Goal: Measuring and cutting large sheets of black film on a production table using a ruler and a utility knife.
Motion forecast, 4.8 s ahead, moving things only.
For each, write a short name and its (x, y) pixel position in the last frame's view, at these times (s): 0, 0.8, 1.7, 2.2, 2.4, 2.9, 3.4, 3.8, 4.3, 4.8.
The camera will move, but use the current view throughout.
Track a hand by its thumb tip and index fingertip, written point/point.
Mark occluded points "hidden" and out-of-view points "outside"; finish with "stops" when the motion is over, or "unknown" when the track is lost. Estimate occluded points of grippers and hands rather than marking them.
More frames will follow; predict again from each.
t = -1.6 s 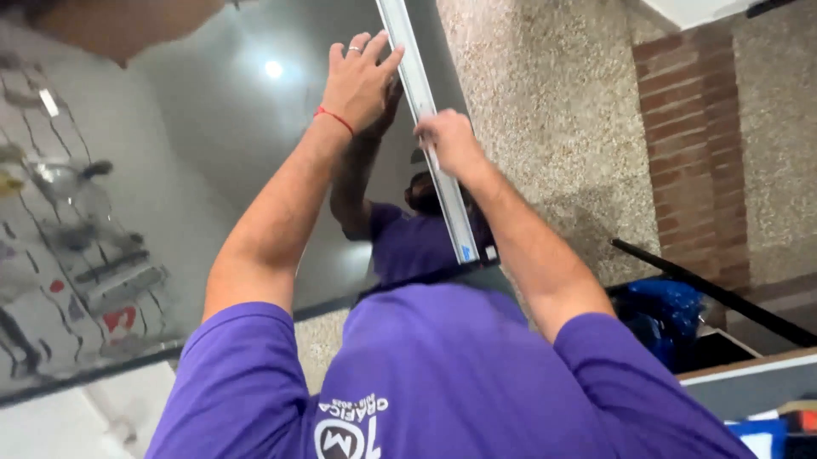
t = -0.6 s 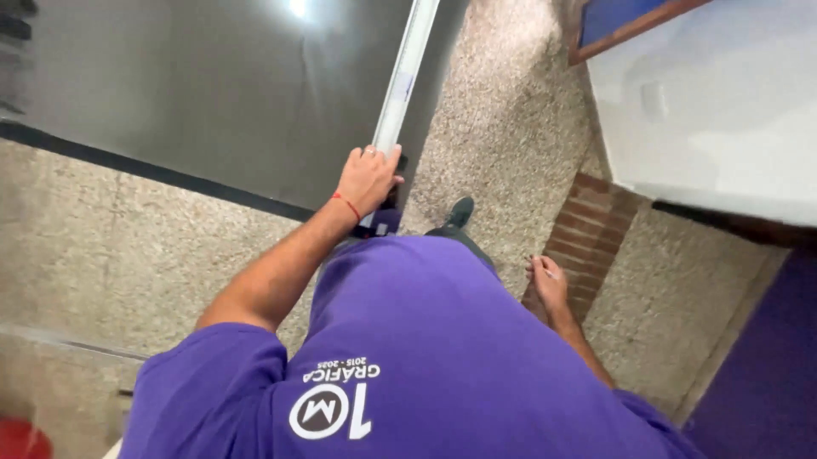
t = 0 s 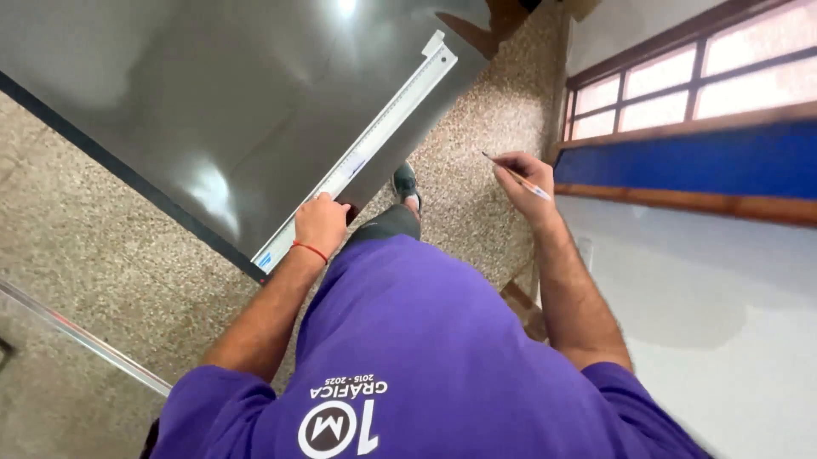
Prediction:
thin white pen: (521, 179) outside (471, 3) (471, 2) (472, 2) outside outside outside (613, 5) outside
large glossy black film sheet: (230, 77) (230, 77) (230, 77) (230, 77) (230, 77) (230, 77) (230, 77) (257, 32) (252, 25) (256, 23)
left hand: (350, 204)/(332, 205) (458, 69)/(452, 65) (463, 88)/(453, 72) (462, 90)/(453, 69) (463, 91)/(453, 69) (462, 92)/(453, 69) (417, 121)/(359, 92) (409, 133)/(343, 109) (402, 135)/(340, 111) (401, 137)/(339, 113)
right hand: (496, 166)/(497, 156) (450, 26)/(449, 20) (451, 31)/(453, 29) (453, 30)/(453, 28) (454, 30)/(454, 28) (452, 28)/(453, 27) outside (583, 9)/outside outside outside

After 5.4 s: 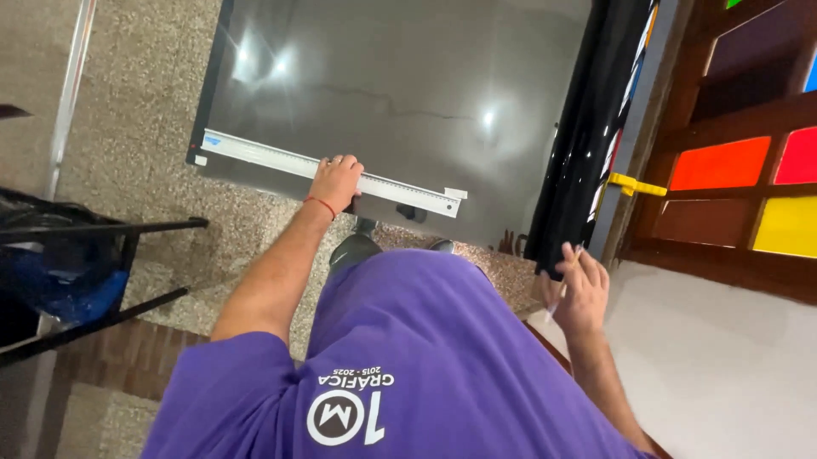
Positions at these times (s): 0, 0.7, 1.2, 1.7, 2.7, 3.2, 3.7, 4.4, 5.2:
short aluminum ruler with blue logo: (332, 172) (331, 183) (225, 223) (155, 179) (237, 40) (219, 57) (231, 50) (223, 44) (223, 44)
thin white pen: (566, 280) (416, 209) (337, 184) (227, 90) (290, 190) (253, 117) hidden hidden hidden
left hand: (360, 193)/(360, 175) (361, 184)/(362, 183) (238, 239)/(210, 213) (138, 260)/(106, 253) (232, 142)/(234, 144) (218, 164)/(200, 160) (55, 249)/(46, 249) outside outside
right hand: (547, 272)/(563, 267) (401, 218)/(410, 201) (330, 208)/(326, 178) (234, 119)/(214, 90) (276, 185)/(280, 179) (250, 121)/(247, 106) (235, 106)/(223, 87) outside outside

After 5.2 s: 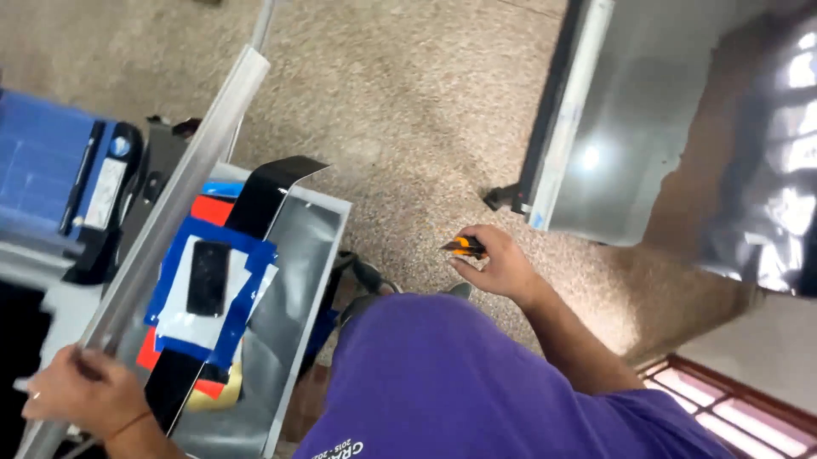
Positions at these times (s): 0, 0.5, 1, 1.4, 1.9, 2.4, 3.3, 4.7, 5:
long aluminum straightedge: (134, 268) (431, 207) (709, 132) outside outside outside outside outside outside
orange and black utility knife: (466, 246) (746, 354) (693, 367) (727, 380) (784, 348) outside outside (764, 288) (719, 285)
large glossy black film sheet: (677, 121) (677, 121) (677, 121) (677, 121) (677, 121) (710, 83) (691, 88) (674, 78) (674, 78)
left hand: (97, 350)/(80, 347) (434, 201)/(395, 199) (691, 189)/(664, 160) (812, 245)/(796, 215) outside (742, 192)/(734, 144) (734, 182)/(717, 134) (800, 105)/(785, 111) (791, 106)/(776, 114)
right hand: (452, 262)/(458, 239) (711, 323)/(710, 312) (673, 367)/(683, 349) (708, 377)/(718, 362) (760, 348)/(777, 341) outside outside (750, 282)/(748, 285) (707, 283)/(713, 281)

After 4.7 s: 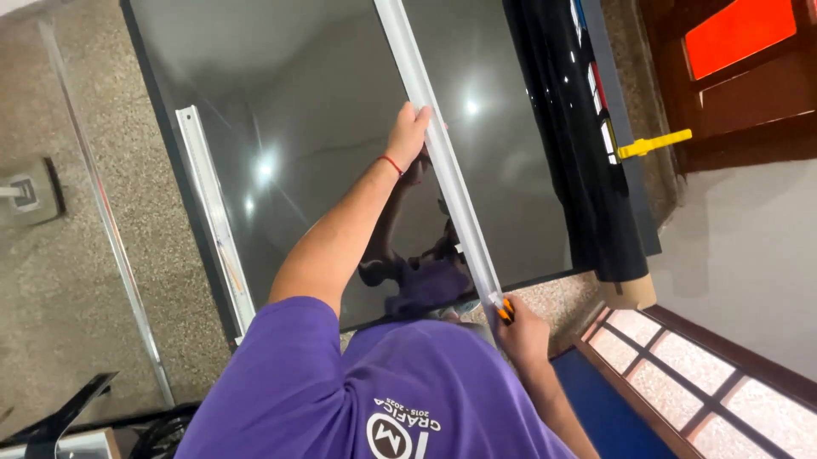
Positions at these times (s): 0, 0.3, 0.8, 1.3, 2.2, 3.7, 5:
long aluminum straightedge: (429, 121) (418, 110) (410, 103) (410, 108) (409, 114) (421, 166) (420, 147)
orange and black utility knife: (504, 310) (484, 309) (476, 319) (478, 335) (473, 334) (475, 307) (490, 302)
left hand: (425, 108)/(419, 120) (421, 111)/(412, 128) (401, 72)/(388, 76) (383, 1)/outside (379, 4)/outside unknown
right hand: (491, 307)/(502, 302) (475, 310)/(487, 300) (472, 317)/(478, 304) (472, 321)/(479, 319) (468, 319)/(473, 319) (466, 306)/(474, 298) (468, 300)/(479, 294)

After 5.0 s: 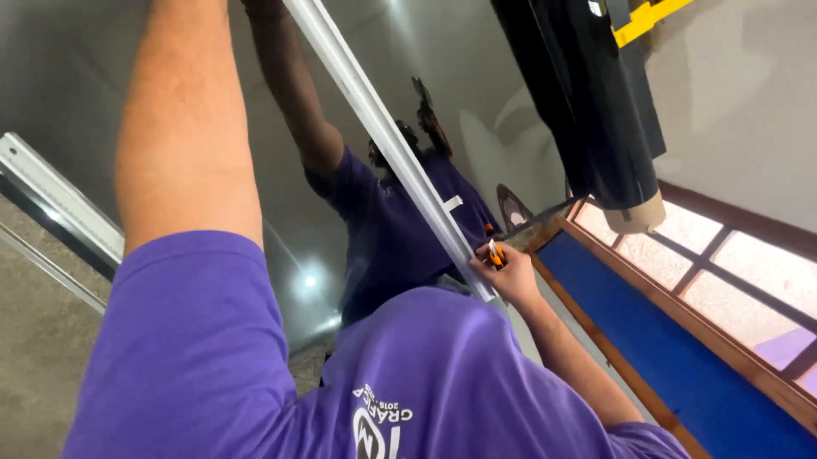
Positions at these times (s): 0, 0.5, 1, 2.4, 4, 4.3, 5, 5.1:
long aluminum straightedge: (364, 102) (369, 106) (361, 74) (314, 3) hidden hidden (374, 130) (375, 129)
orange and black utility knife: (495, 255) (492, 249) (514, 215) outside (349, 66) (352, 69) (352, 80) (353, 77)
right hand: (471, 259)/(480, 249) (468, 255)/(473, 243) (499, 241)/(497, 227) outside (365, 103)/(357, 54) (368, 107)/(362, 57) (358, 117)/(359, 82) (362, 112)/(360, 81)

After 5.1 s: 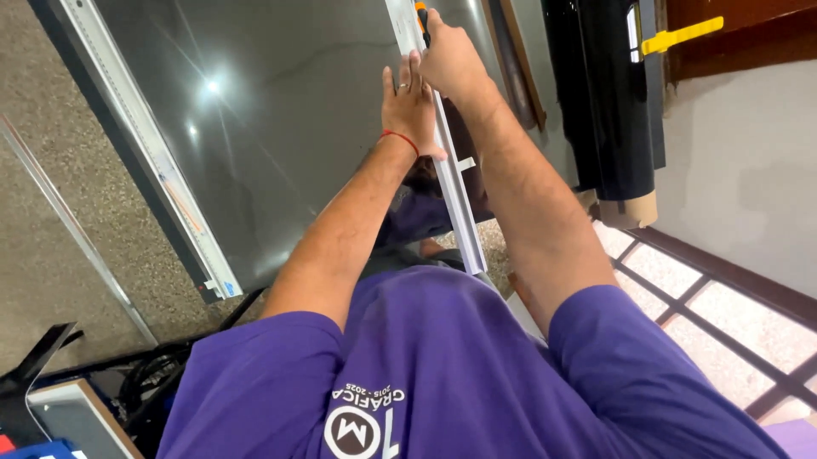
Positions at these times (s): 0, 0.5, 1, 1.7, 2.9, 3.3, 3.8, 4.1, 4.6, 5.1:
long aluminum straightedge: (424, 83) (425, 96) (427, 100) (427, 99) (417, 61) (416, 67) (416, 67) (412, 64) (412, 59) (448, 65)
orange and black utility knife: (423, 19) (431, 48) (475, 216) (501, 225) (471, 220) (516, 160) (553, 195) (509, 208) (476, 242) (575, 265)
left hand: (443, 162)/(429, 71) (440, 160)/(425, 61) (436, 154)/(421, 52) (439, 152)/(418, 51) (444, 140)/(414, 80) (439, 147)/(413, 89) (439, 151)/(413, 93) (436, 131)/(412, 89) (431, 87)/(392, 76) (461, 84)/(455, 84)
right hand: (422, 53)/(426, 27) (439, 82)/(440, 38) (481, 244)/(483, 205) (492, 235)/(510, 231) (464, 236)/(477, 233) (501, 177)/(529, 163) (533, 186)/(547, 186) (491, 211)/(510, 205) (464, 266)/(476, 243) (561, 283)/(572, 250)

